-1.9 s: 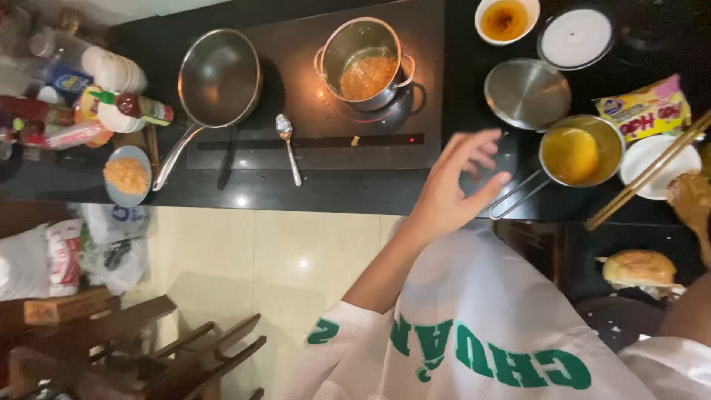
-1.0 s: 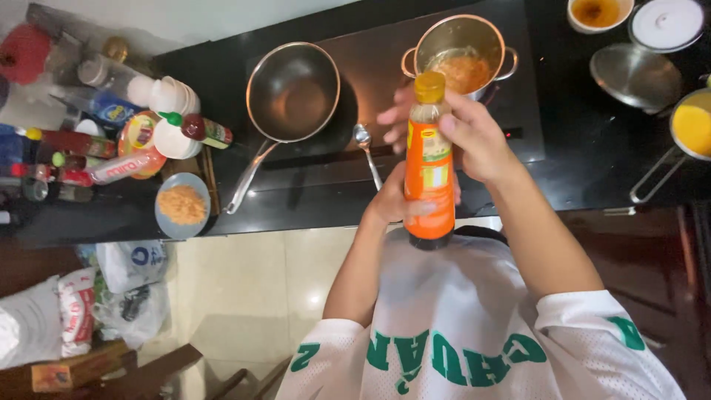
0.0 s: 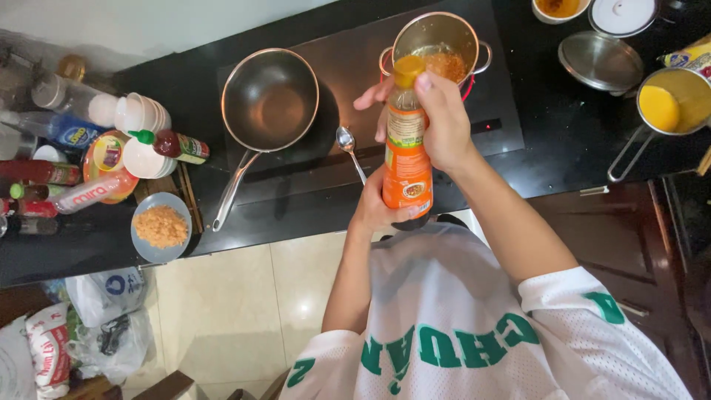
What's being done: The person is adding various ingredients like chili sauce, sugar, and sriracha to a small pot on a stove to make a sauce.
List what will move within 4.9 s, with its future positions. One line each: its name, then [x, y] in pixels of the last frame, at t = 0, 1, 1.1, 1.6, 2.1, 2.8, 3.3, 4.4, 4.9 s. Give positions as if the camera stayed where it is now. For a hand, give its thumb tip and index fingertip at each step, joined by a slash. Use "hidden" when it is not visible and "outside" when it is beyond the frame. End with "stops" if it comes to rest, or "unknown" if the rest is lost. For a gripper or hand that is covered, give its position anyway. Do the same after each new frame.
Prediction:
orange sauce bottle with yellow flip cap: [408, 150] [392, 152] [360, 155] [270, 200] [277, 193] [326, 174] [347, 165] [376, 55] [379, 40]
metal spoon: [351, 152] [351, 152] [352, 152] [356, 150] [361, 150] [433, 133] [458, 108] [469, 52] [470, 49]
left hand: [416, 213]/[415, 170] [396, 219]/[419, 170] [375, 220]/[393, 172] [304, 242]/[299, 203] [302, 233]/[301, 199] [352, 218]/[350, 189] [371, 209]/[364, 179] [346, 103]/[335, 68] [336, 84]/[333, 41]
right hand: [424, 77]/[383, 100] [450, 15]/[375, 72] [422, 67]/[393, 86] [366, 182]/[376, 174] [366, 180]/[374, 179] [444, 170]/[449, 171] [468, 148]/[466, 148] [534, 48]/[497, 58] [523, 47]/[492, 56]

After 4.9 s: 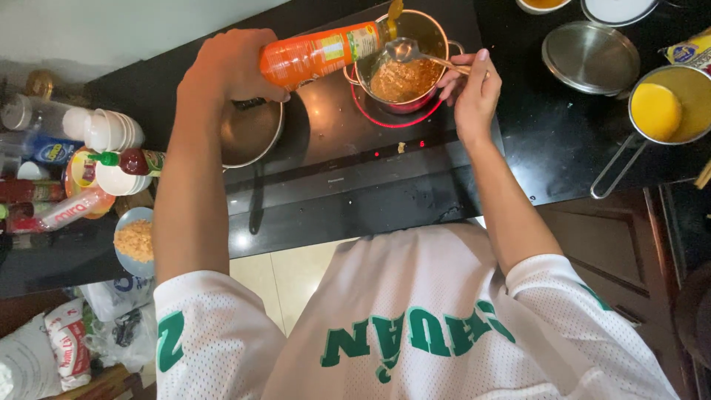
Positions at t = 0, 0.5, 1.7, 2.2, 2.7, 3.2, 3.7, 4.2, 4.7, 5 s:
orange sauce bottle with yellow flip cap: [324, 52] [332, 54] [332, 52] [331, 53] [331, 53] [331, 55] [330, 57] [331, 56] [332, 65] [335, 73]
left hand: [280, 102]/[274, 55] [284, 97]/[279, 52] [285, 95]/[281, 52] [283, 95]/[279, 54] [283, 96]/[279, 54] [284, 98]/[282, 55] [283, 100]/[280, 58] [286, 104]/[281, 60] [296, 115]/[294, 80] [314, 126]/[309, 91]

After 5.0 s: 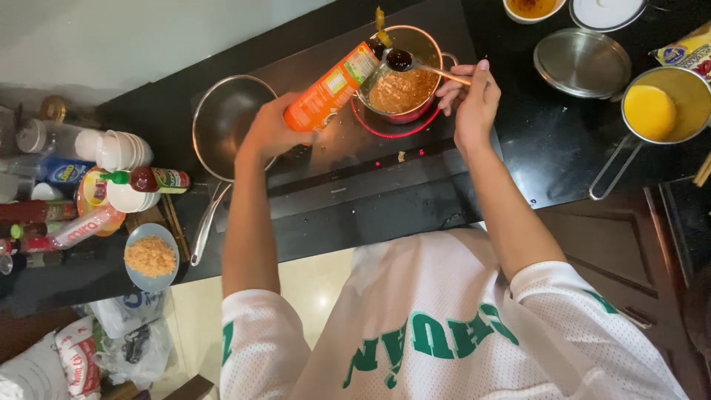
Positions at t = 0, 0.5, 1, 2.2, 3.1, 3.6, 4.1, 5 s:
orange sauce bottle with yellow flip cap: [334, 87] [335, 99] [331, 96] [328, 95] [334, 105] [334, 126] [327, 127] [320, 127]
metal spoon: [429, 69] [431, 71] [429, 71] [430, 70] [418, 75] [409, 67] [420, 65] [419, 60]
left hand: [315, 138]/[310, 105] [320, 147]/[312, 116] [310, 142]/[300, 116] [304, 142]/[294, 111] [357, 144]/[332, 117] [363, 146]/[339, 125] [344, 123]/[298, 88] [325, 108]/[290, 83]
right hand: [487, 63]/[455, 73] [486, 63]/[455, 73] [485, 63]/[456, 75] [485, 62]/[455, 74] [429, 90]/[430, 88] [415, 95]/[431, 97] [422, 70]/[440, 73] [420, 69]/[437, 72]

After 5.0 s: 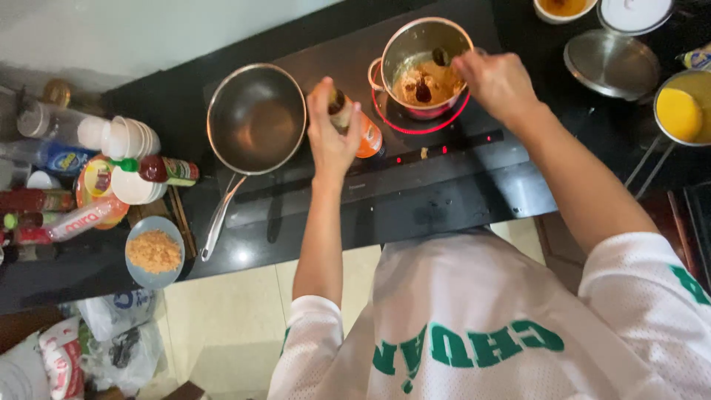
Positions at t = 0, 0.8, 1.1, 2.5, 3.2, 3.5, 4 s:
orange sauce bottle with yellow flip cap: [353, 124] outside outside hidden hidden hidden hidden
metal spoon: [451, 61] [434, 55] [457, 42] [457, 56] hidden hidden hidden
wooden drawer: hidden hidden hidden hidden [362, 232] [365, 241] [373, 263]
left hand: [356, 106]/[326, 78] outside [404, 129]/[394, 104] [444, 192]/[430, 171] [354, 234]/[354, 235] [356, 258]/[354, 253] [368, 309]/[367, 303]
right hand: [452, 71]/[468, 75] [458, 42]/[449, 56] [487, 20]/[476, 38] [490, 51]/[483, 54] [495, 52]/[490, 67] [510, 49]/[498, 66] [499, 54]/[492, 66]

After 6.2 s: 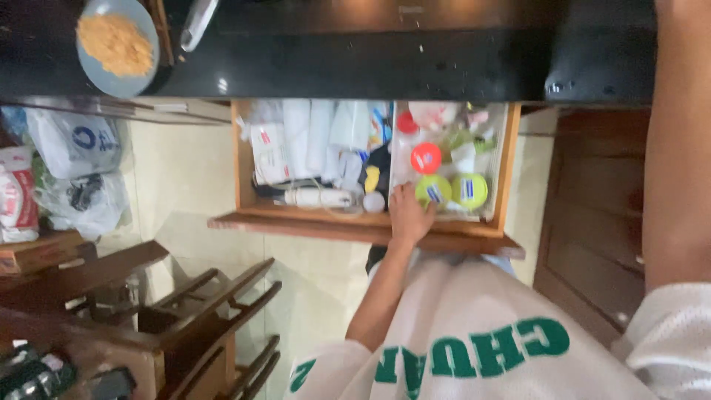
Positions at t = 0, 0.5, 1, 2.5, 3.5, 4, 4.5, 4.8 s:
plastic jar with teal lid: [351, 122] [349, 152] [352, 154] outside outside outside stops
left hand: [432, 203]/[410, 181] [372, 163]/[327, 150] [372, 175]/[329, 157] [447, 70]/[387, 7] [481, 37]/outside [480, 37]/outside [474, 40]/outside [473, 41]/outside

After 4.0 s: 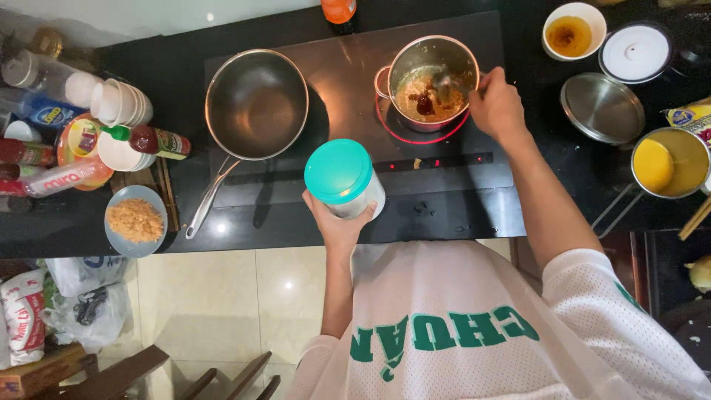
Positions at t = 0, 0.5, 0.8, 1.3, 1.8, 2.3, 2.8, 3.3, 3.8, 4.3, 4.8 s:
metal spoon: [455, 82] [448, 80] [435, 91] [417, 110] [417, 110] [417, 110] [417, 110] hidden hidden hidden hidden
plastic jar with teal lid: [344, 180] [343, 178] [340, 181] [337, 178] [366, 178] [357, 200] [412, 211] [559, 212] outside stops
left hand: [375, 205]/[329, 176] [373, 205]/[327, 175] [372, 206]/[326, 175] [369, 205]/[323, 172] [393, 192]/[356, 141] [391, 206]/[360, 150] [425, 223]/[396, 159] [527, 201]/[492, 147] outside outside outside
right hand: [475, 91]/[488, 84] [461, 78]/[462, 79] [448, 100]/[449, 100] [457, 113]/[461, 112] [360, 186]/[374, 104] [370, 185]/[401, 110] [487, 168]/[501, 122] outside outside unknown

